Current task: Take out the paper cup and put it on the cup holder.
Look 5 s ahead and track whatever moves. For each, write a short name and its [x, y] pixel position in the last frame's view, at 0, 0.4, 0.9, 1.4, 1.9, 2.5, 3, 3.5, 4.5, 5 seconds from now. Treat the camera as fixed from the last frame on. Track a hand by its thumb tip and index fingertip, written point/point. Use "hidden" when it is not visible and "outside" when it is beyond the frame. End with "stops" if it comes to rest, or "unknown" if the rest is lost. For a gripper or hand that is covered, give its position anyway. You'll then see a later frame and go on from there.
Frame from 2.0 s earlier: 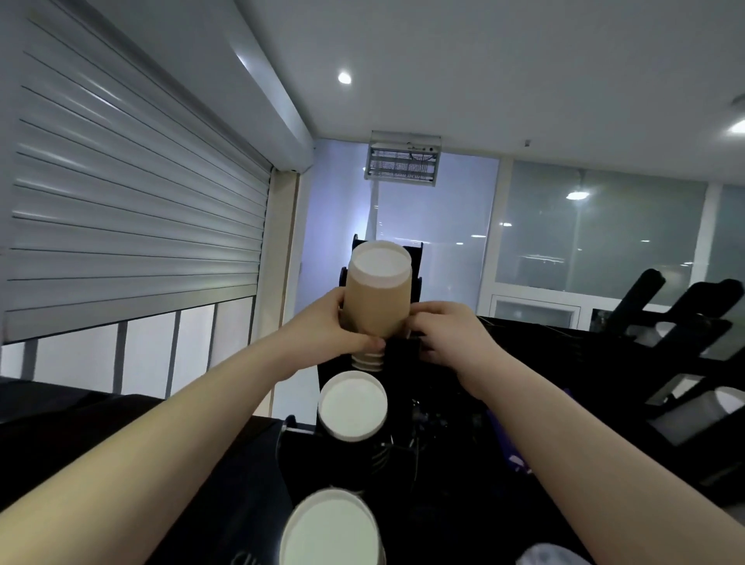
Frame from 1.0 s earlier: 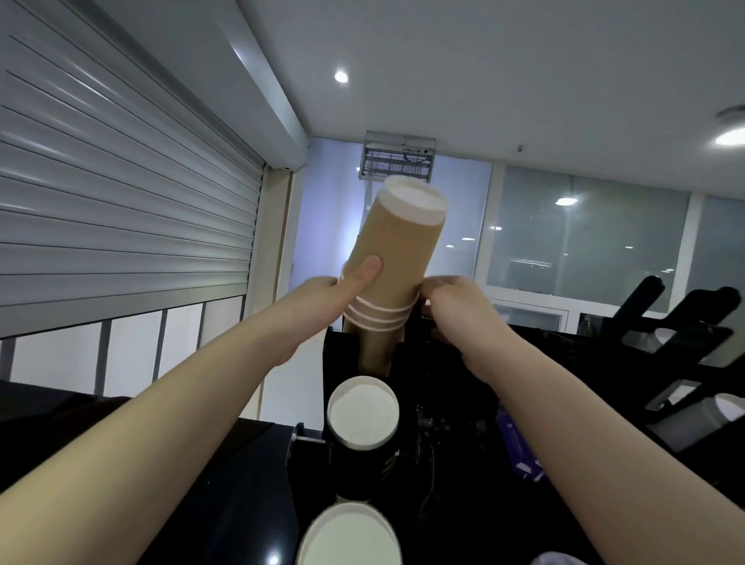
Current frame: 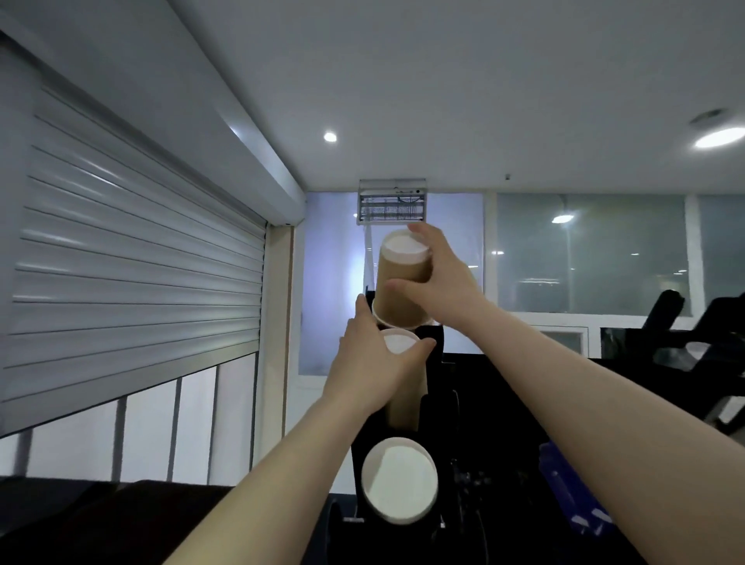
stack of brown paper cups: [403, 280] [391, 322] [411, 339] [411, 339] [411, 339] [411, 339] [411, 339] hidden hidden hidden
stack of brown paper cups: [405, 379] [405, 379] [405, 379] [407, 381] [413, 373] [452, 277] [423, 267] [405, 305] [403, 325] [403, 325]
left hand: [433, 337]/[373, 288] [430, 338]/[363, 286] [365, 351]/[362, 363] [374, 358]/[378, 404] [383, 333]/[380, 405] [395, 253]/[397, 292] [434, 365]/[359, 306] [437, 368]/[359, 306] [432, 358]/[386, 291] [469, 498]/[450, 355]
right hand: [390, 280]/[407, 222] [403, 304]/[399, 333] [433, 361]/[435, 375] [420, 371]/[415, 390] [423, 368]/[421, 389] [429, 317]/[456, 254] [406, 280]/[442, 228] [399, 319]/[416, 270] [445, 317]/[422, 303] [620, 452]/[552, 395]

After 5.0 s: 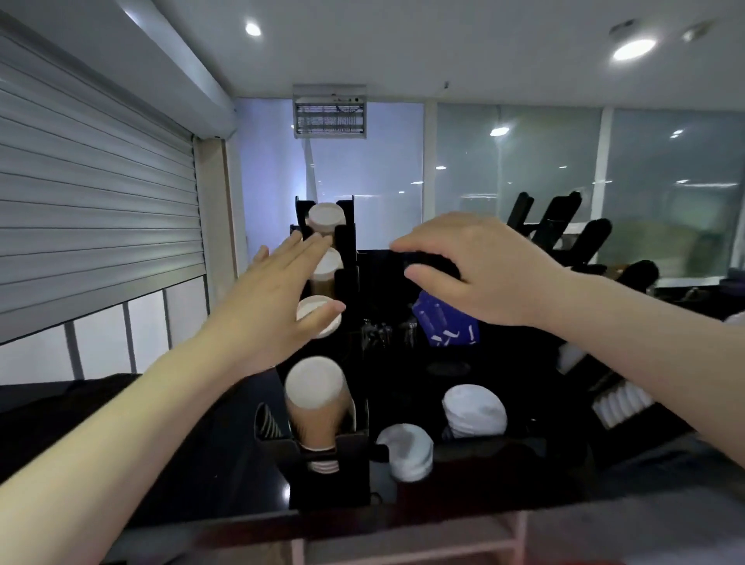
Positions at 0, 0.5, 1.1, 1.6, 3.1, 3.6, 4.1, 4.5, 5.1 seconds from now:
stack of white paper cups: hidden outside outside outside outside [690, 135] [583, 188] [566, 225] [611, 226]
left hand: [343, 301]/[335, 229] [522, 342]/[514, 274] outside outside outside/[733, 133] [613, 266]/[571, 229] [596, 269]/[566, 231] [602, 271]/[566, 232] [645, 276]/[614, 234]
right hand: [407, 264]/[388, 246] outside/[711, 229] outside outside outside [670, 127]/[715, 74] [567, 188]/[591, 139] [565, 206]/[554, 207] [662, 228]/[649, 230]

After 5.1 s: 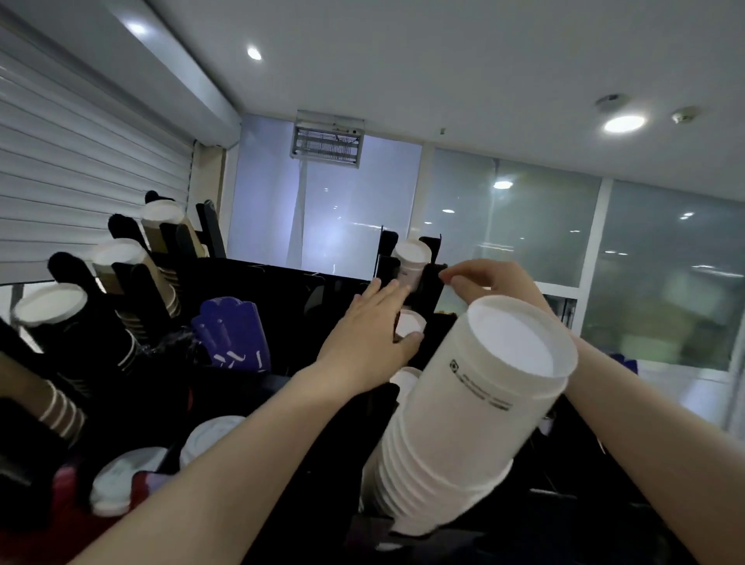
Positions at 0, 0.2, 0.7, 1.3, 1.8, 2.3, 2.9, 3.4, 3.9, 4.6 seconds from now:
stack of white paper cups: [477, 402] [476, 405] [469, 417] [462, 409] [458, 403] [461, 407] [585, 189] [550, 103] [480, 221] [410, 289]
left hand: [422, 326]/[409, 275] [410, 364]/[421, 333] [446, 525]/[428, 403] [444, 531]/[432, 407] [434, 529]/[442, 421] [437, 533]/[422, 433] [466, 415]/[432, 243] [474, 287]/[453, 189] [407, 332]/[386, 282] [398, 347]/[385, 294]
right hand: [450, 276]/[435, 275] [477, 338]/[475, 350] [411, 517]/[453, 416] [400, 504]/[456, 404] [396, 500]/[445, 400] [385, 506]/[448, 403] [422, 368]/[488, 264] [554, 128]/[601, 85] [467, 241]/[524, 170] [407, 318]/[427, 269]

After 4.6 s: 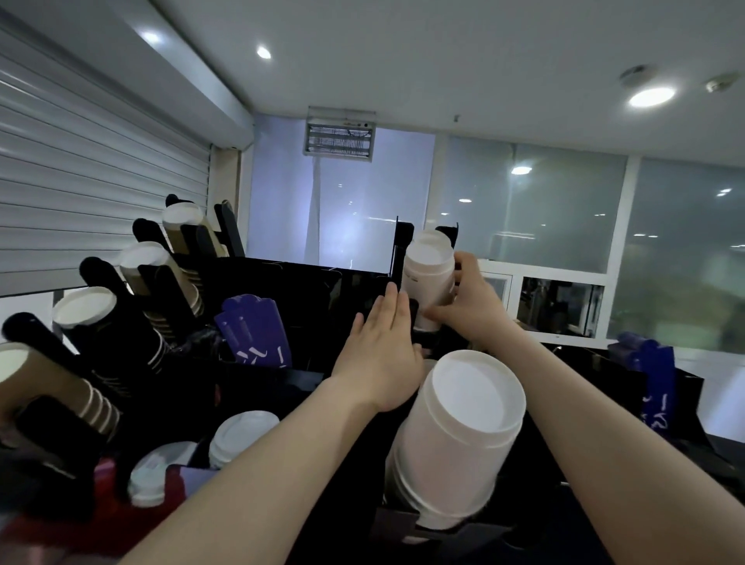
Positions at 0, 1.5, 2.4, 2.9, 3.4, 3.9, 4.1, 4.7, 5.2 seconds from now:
stack of white paper cups: [427, 280] [429, 301] stops
stack of white paper cups: [456, 437] [457, 421] [455, 421] [454, 418] [468, 410] [490, 339] [472, 405] [493, 355] [530, 303]
left hand: [416, 339]/[401, 286] [437, 529]/[425, 431] [456, 545]/[412, 424] [448, 542]/[414, 419] [449, 511]/[436, 406] [475, 451]/[465, 364] [450, 486]/[449, 412] [452, 439]/[428, 360] [458, 393]/[421, 293]
right hand: [425, 309]/[444, 259] [424, 532]/[473, 417] [429, 526]/[482, 433] [431, 524]/[461, 446] [441, 529]/[459, 441] [483, 430]/[491, 356] [452, 490]/[477, 382] [464, 445]/[494, 353] [482, 370]/[515, 292]

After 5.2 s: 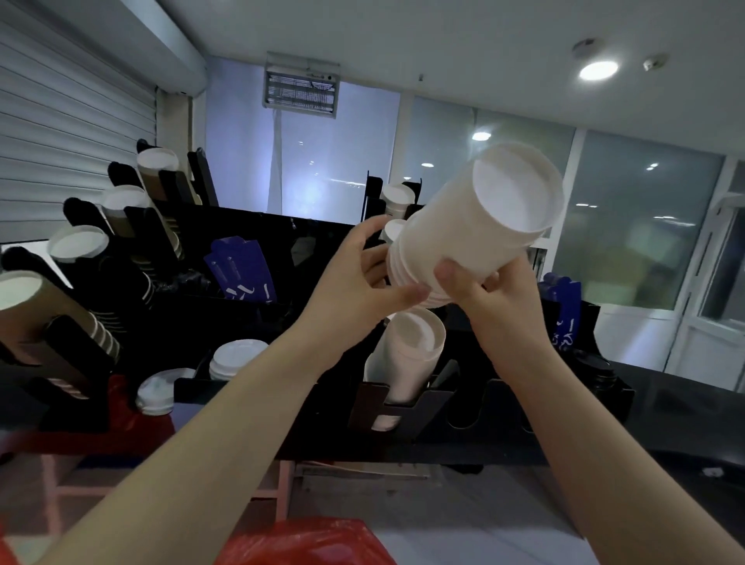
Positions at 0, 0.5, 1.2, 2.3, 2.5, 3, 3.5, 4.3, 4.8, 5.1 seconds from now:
stack of white paper cups: [471, 227] [437, 230] [400, 278] [401, 291] [401, 291] [401, 291] [401, 291] hidden hidden hidden
white paper cup: [405, 353] [405, 353] [405, 353] [405, 353] [404, 351] [404, 352] [403, 353] [435, 264] [412, 275] [401, 284]
left hand: [421, 295]/[395, 223] [394, 302]/[361, 253] [401, 299]/[389, 258] [377, 351]/[372, 329] [370, 356]/[377, 349] [373, 353]/[374, 338] [380, 350]/[367, 346] [407, 244]/[397, 236] [425, 334]/[367, 262] [424, 333]/[366, 261]
right hand: [437, 265]/[463, 223] [413, 242]/[445, 218] [406, 282]/[430, 234] [444, 318]/[418, 325] [431, 328]/[408, 338] [435, 320]/[406, 337] [424, 324]/[404, 342] [428, 291]/[455, 219] [405, 284]/[418, 236] [418, 281]/[409, 279]

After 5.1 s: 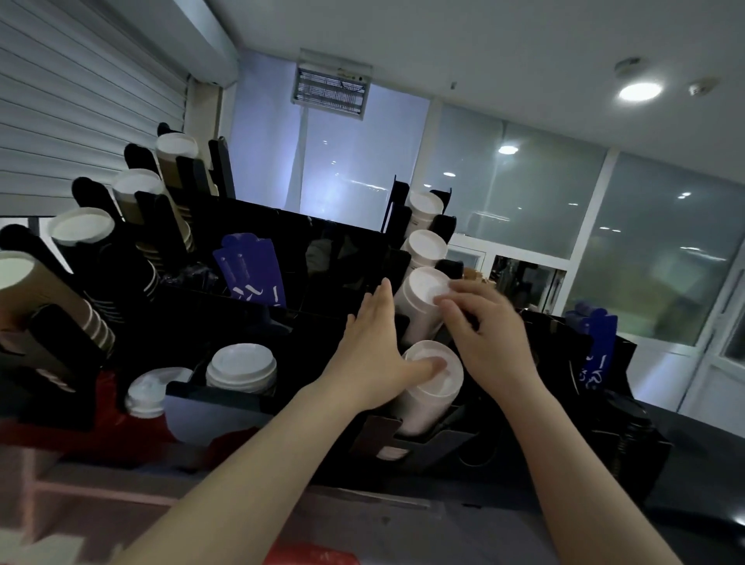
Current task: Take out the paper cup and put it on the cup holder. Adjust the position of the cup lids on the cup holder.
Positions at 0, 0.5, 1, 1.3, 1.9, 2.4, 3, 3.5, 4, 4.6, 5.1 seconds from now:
stack of white cup lids: [241, 367] [241, 367] [241, 367] [237, 359] [248, 362] [254, 341] [155, 344] [168, 376] stops
left hand: [446, 361]/[387, 273] [364, 342]/[342, 274] [182, 396]/[180, 332] [196, 438]/[199, 361] [187, 446]/[196, 363] [185, 444]/[197, 363] [72, 469]/[84, 389] [79, 475]/[96, 399] [84, 475]/[111, 410] [108, 479]/[137, 414] [105, 532]/[119, 441]
right hand: [443, 301]/[432, 297] [394, 319]/[379, 294] [215, 355]/[226, 325] [198, 374]/[244, 337] [205, 377]/[257, 345] [213, 358]/[257, 317] [117, 369]/[157, 310] [124, 406]/[174, 353] [132, 416]/[155, 354] [206, 419]/[228, 364] [160, 482]/[201, 414]

